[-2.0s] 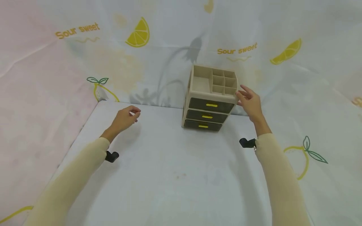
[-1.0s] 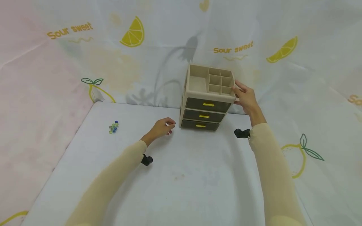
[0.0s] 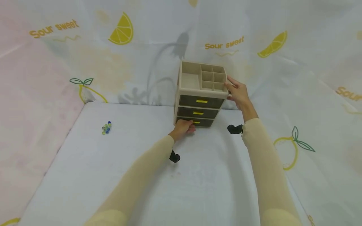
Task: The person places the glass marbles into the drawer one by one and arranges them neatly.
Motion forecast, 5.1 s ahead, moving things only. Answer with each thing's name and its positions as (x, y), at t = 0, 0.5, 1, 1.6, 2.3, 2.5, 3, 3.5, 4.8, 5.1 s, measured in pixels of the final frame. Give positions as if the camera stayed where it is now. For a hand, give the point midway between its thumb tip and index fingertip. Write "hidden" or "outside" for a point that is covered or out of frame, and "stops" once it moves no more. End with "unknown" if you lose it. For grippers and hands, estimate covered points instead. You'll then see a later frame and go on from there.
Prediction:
translucent gray drawer with yellow handle: (196, 122) (196, 122) (196, 122) (196, 125) (196, 131) (196, 134) stops
left hand: (190, 123) (191, 122) (191, 123) (192, 128) (192, 138) (192, 141) (192, 143) (183, 145) (149, 139) (148, 140)
right hand: (223, 79) (223, 78) (223, 78) (223, 79) (223, 78) (224, 79) (223, 79) (223, 79) (223, 92) (222, 89)

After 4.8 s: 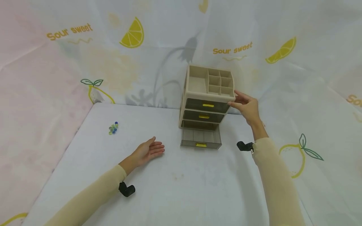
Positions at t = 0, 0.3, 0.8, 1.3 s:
left hand: (155, 141) (153, 141) (145, 136) (113, 127)

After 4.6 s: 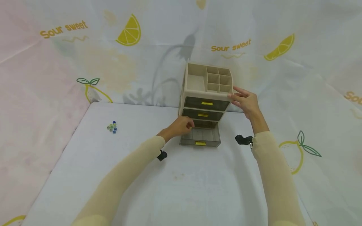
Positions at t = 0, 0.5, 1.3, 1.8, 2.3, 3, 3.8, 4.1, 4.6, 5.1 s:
blue glass marble: (114, 122) (114, 122) (114, 122) (114, 122) (114, 122) hidden hidden hidden (120, 116) (135, 116)
left hand: (189, 128) (187, 134) (183, 140) (186, 135) (154, 126) (113, 118) (111, 122) (112, 121) (118, 117) (134, 116)

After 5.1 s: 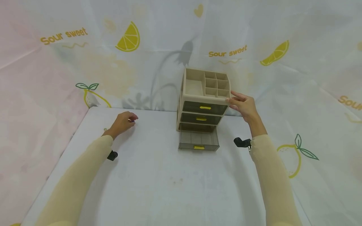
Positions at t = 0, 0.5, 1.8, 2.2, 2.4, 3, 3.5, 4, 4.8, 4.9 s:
blue glass marble: (134, 121) (153, 119) (196, 132) (199, 138) (198, 138) hidden hidden hidden hidden hidden
left hand: (133, 121) (152, 120) (194, 134) (197, 140) (196, 141) (191, 144) (190, 144) (192, 140) (145, 125) (138, 126)

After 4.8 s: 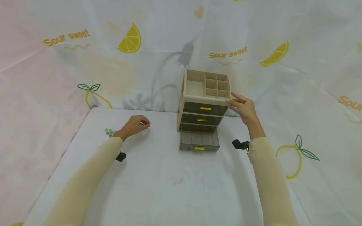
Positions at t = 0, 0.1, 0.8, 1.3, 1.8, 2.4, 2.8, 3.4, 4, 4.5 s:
pale green glass marble: (106, 130) (106, 130) (106, 130) (107, 131) (107, 130) (108, 127) (118, 123) (138, 121) (154, 124) (167, 124)
left hand: (146, 125) (138, 126) (106, 127) (104, 131) (104, 131) (105, 128) (116, 123) (136, 121) (153, 123) (165, 125)

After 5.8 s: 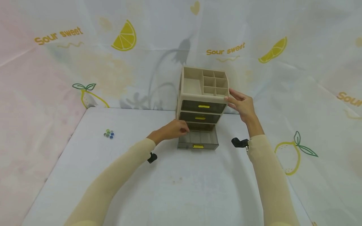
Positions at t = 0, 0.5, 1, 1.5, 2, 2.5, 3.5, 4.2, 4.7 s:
left hand: (185, 134) (185, 141) (184, 142) (185, 142) (184, 135) (162, 126) (105, 125) (104, 129) (106, 129)

